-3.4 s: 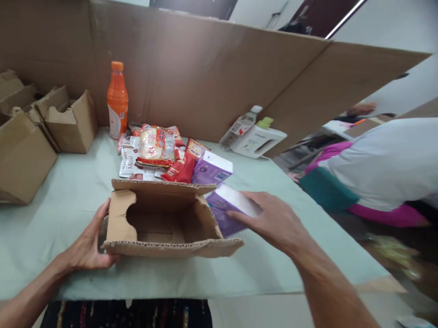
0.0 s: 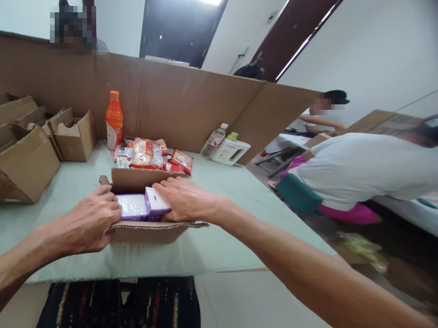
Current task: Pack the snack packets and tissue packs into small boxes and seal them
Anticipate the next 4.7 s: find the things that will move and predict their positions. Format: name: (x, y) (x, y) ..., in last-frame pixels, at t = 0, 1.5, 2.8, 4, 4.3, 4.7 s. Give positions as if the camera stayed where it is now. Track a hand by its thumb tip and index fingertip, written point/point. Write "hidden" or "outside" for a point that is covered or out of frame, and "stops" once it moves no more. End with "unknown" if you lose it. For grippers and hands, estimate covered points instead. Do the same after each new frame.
small cardboard box: hidden (149, 207) (173, 223) (257, 168) (261, 174) (261, 174)
purple tissue pack: (157, 202) (166, 193) hidden hidden hidden hidden
red snack packet: (172, 169) (172, 169) (172, 169) (172, 169) (172, 169) (171, 181)
right hand: (163, 215)/(159, 198) (184, 195)/(185, 166) (207, 257)/(191, 216) (261, 164)/(273, 159) (286, 166)/(289, 163) (176, 180)/(179, 177)

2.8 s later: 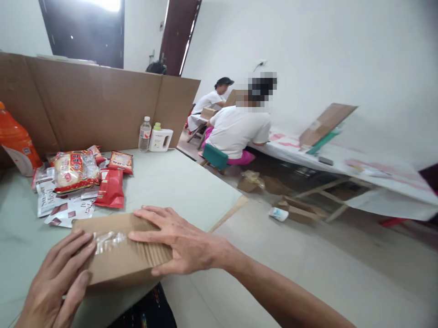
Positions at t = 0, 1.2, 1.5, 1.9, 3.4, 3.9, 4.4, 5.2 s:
small cardboard box: (120, 248) (181, 153) (181, 158) stops
small cardboard box: outside outside outside outside hidden hidden hidden (69, 284)
clear and red rice cracker bag: (75, 170) (75, 170) (75, 170) (75, 170) (75, 170) (75, 170) (82, 181) outside
red snack packet: (110, 189) (110, 189) (110, 189) (111, 197) (125, 196) stops
right hand: (150, 280)/(126, 239) (182, 152)/(188, 145) (194, 149)/(196, 146) (118, 194)/(123, 188) (136, 195)/(139, 189) unknown

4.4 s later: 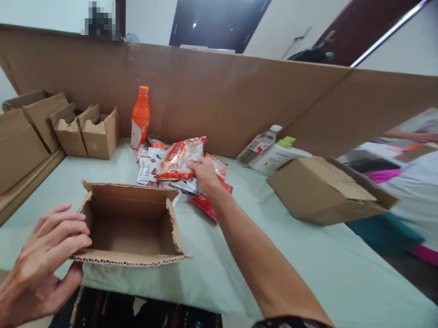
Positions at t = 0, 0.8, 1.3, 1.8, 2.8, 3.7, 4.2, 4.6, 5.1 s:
small cardboard box: hidden (142, 247) (137, 232) (127, 227) (135, 227) (266, 257) (422, 251) (414, 248) (402, 243)
clear and red rice cracker bag: (181, 159) (142, 220) (123, 237) (133, 232) hidden hidden hidden hidden hidden
right hand: (185, 159)/(185, 159) (172, 209)/(182, 224) (147, 230)/(136, 233) (193, 239)/(179, 223) (161, 272)/(150, 226) (288, 315)/(275, 260) outside unknown

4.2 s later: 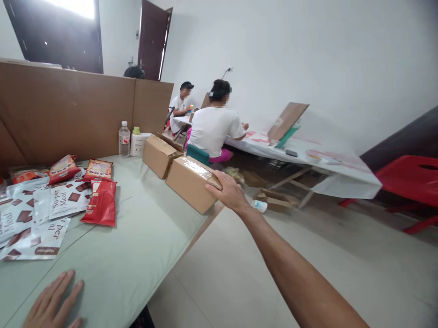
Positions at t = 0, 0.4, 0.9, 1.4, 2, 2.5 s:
small cardboard box: (194, 183) (188, 186) (179, 189) (179, 189) hidden hidden
red snack packet: (101, 202) (101, 202) (101, 202) (102, 228) (81, 206) (82, 206)

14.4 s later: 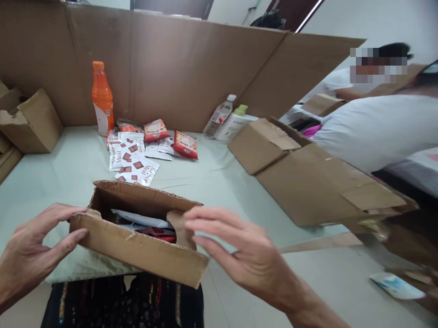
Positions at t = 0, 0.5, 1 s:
small cardboard box: (144, 232) (139, 230) (203, 225)
right hand: (196, 233)/(182, 224) (163, 292)/(151, 239) (240, 270)/(230, 234)

